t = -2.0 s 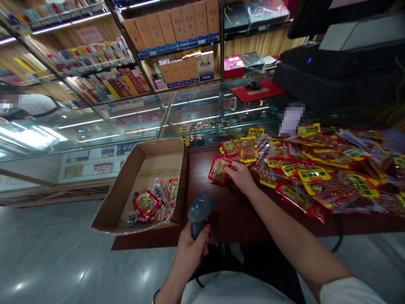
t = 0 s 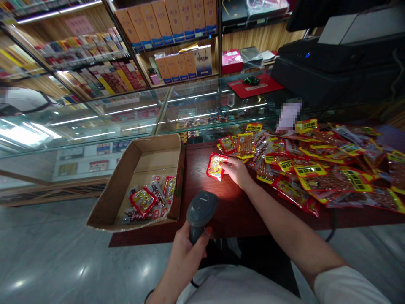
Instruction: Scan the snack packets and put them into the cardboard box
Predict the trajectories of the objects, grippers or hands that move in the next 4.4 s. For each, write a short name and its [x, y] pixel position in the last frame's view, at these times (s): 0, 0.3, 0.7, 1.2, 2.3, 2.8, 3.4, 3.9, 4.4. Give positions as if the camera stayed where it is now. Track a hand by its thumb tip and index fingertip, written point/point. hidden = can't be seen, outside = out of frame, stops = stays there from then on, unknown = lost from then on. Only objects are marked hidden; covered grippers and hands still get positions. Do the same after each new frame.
small red-bordered snack packet: [216, 166] [216, 167] [216, 166] [217, 166] [200, 167] [155, 203] stops
yellow-ended spicy strip packet: [245, 144] [245, 144] [245, 144] [245, 144] [245, 144] [242, 144] [231, 150] [221, 173] [222, 175]
left hand: [210, 229]/[206, 233] [209, 230]/[206, 232] [209, 228]/[205, 233] [207, 230]/[203, 234] [206, 223]/[203, 221] [205, 218]/[203, 216] [206, 217]/[204, 216] [209, 224]/[203, 229] [211, 226]/[206, 231]
right hand: [219, 164]/[217, 163] [219, 165]/[218, 163] [219, 165]/[217, 164] [218, 164]/[217, 164] [197, 166]/[196, 157] [237, 143]/[243, 137] [232, 152]/[230, 147] [222, 168]/[218, 164] [222, 169]/[215, 167]

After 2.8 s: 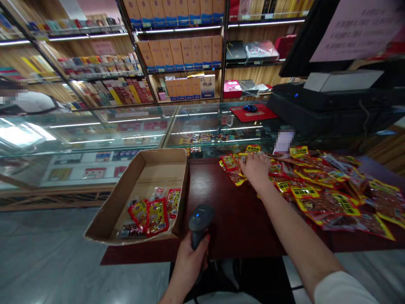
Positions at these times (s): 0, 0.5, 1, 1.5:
yellow-ended spicy strip packet: [244, 163] [235, 168] [226, 189] [226, 191]
left hand: [209, 233]/[206, 232] [210, 233]/[206, 232] [214, 240]/[207, 245] [216, 241]/[210, 247]
right hand: [239, 161]/[245, 157] [235, 169]/[234, 164] [226, 184]/[221, 180] [225, 185]/[219, 182]

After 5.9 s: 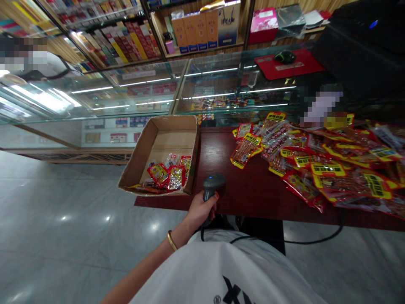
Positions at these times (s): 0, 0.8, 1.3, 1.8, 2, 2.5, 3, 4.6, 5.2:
gray handheld barcode scanner: [213, 187] [214, 184] [213, 173] [211, 186] [211, 186] [209, 193] [210, 188] [214, 185] [215, 187]
yellow-ended spicy strip packet: [246, 150] [246, 150] [242, 151] [235, 158] [236, 158] [235, 158] [236, 157] [153, 182] [153, 182]
small red-bordered snack packet: [244, 131] [244, 131] [244, 131] [244, 131] [244, 131] [244, 131] [244, 131] [235, 146] [234, 146]
left hand: [220, 194]/[216, 196] [220, 196]/[218, 193] [221, 184]/[220, 182] [217, 198]/[213, 199] [219, 201]/[214, 203] [218, 208]/[212, 214] [220, 202]/[215, 201] [221, 199]/[217, 200] [223, 201]/[218, 202]

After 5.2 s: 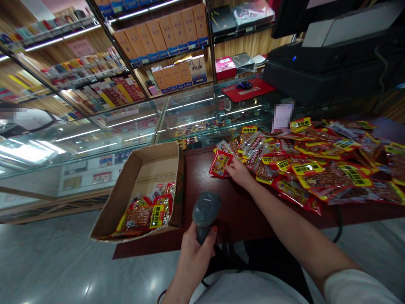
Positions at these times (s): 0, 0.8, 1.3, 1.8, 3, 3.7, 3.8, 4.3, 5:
gray handheld barcode scanner: [206, 213] [204, 209] [204, 209] [198, 205] [194, 210] [194, 208] [193, 210] [190, 213] [199, 209]
small red-bordered snack packet: [221, 164] [144, 208] stops
thin clear snack stick packet: [225, 148] [221, 149] [219, 162] [222, 169] [218, 174] [217, 166] [203, 168] [152, 194] [152, 194]
yellow-ended spicy strip packet: hidden hidden [225, 151] [225, 151] [225, 151] [225, 151] [225, 151] [226, 154] [226, 160]
left hand: [216, 227]/[212, 230] [212, 220]/[211, 218] [213, 221]/[211, 222] [210, 218]/[204, 224] [203, 224]/[201, 224] [204, 219]/[202, 217] [204, 219]/[202, 217] [201, 225]/[199, 221] [208, 225]/[205, 227]
right hand: [223, 166]/[222, 160] [214, 151]/[218, 144] [224, 164]/[222, 160] [224, 169]/[221, 164] [225, 172]/[220, 170] [218, 169]/[216, 165] [203, 167]/[200, 163] [228, 160]/[233, 149] [225, 161]/[228, 160]

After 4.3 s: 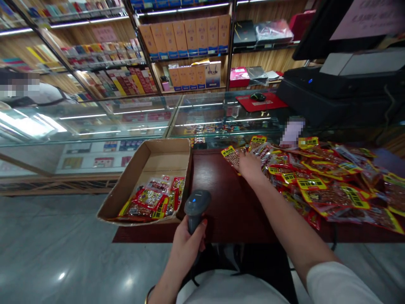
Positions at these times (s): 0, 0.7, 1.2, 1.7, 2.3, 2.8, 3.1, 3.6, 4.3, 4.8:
gray handheld barcode scanner: [197, 208] [207, 206] [207, 202] [202, 201] [202, 200] [203, 204] [204, 204] stops
yellow-ended spicy strip packet: [235, 159] [236, 164] [231, 162] [228, 162] [226, 164] [151, 195] [141, 207] stops
yellow-ended spicy strip packet: hidden hidden hidden hidden hidden [246, 156] [241, 157] [230, 166] [227, 170] [233, 170]
left hand: [207, 220]/[204, 217] [214, 222]/[210, 224] [216, 215]/[211, 218] [213, 212]/[208, 213] [215, 211]/[209, 211] [213, 213]/[209, 212] [212, 212]/[209, 212] [212, 212]/[210, 212] [217, 219]/[213, 217] [216, 221]/[211, 221]
right hand: [235, 165]/[241, 155] [234, 165]/[236, 165] [232, 167]/[235, 165] [229, 166]/[233, 164] [229, 167]/[232, 164] [193, 165]/[189, 157] [236, 162]/[239, 154] [236, 172]/[236, 173] [225, 174]/[222, 163] [237, 174]/[232, 158]

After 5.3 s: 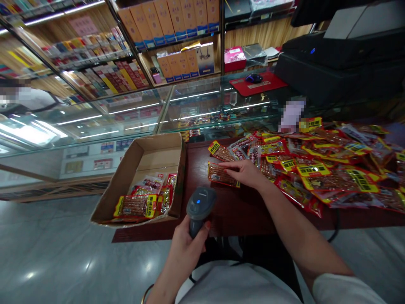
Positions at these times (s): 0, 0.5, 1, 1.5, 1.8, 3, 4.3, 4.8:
gray handheld barcode scanner: [201, 207] [199, 207] [197, 205] [193, 206] [193, 207] [195, 208] [192, 205] [197, 204]
yellow-ended spicy strip packet: [223, 175] [224, 174] [223, 169] [136, 180] stops
yellow-ended spicy strip packet: [223, 153] [223, 153] [223, 153] [222, 153] [222, 153] [227, 174] [222, 163] [181, 160]
left hand: [210, 224]/[206, 225] [209, 224]/[205, 224] [207, 219]/[205, 216] [203, 217]/[202, 215] [202, 219]/[201, 216] [206, 221]/[203, 217] [204, 218]/[202, 216] [208, 214]/[206, 213]
right hand: [226, 171]/[219, 165] [227, 171]/[220, 165] [227, 166]/[222, 158] [200, 152]/[200, 146] [220, 160]/[222, 149] [230, 168]/[231, 167] [226, 164]/[225, 159] [191, 161]/[191, 147]

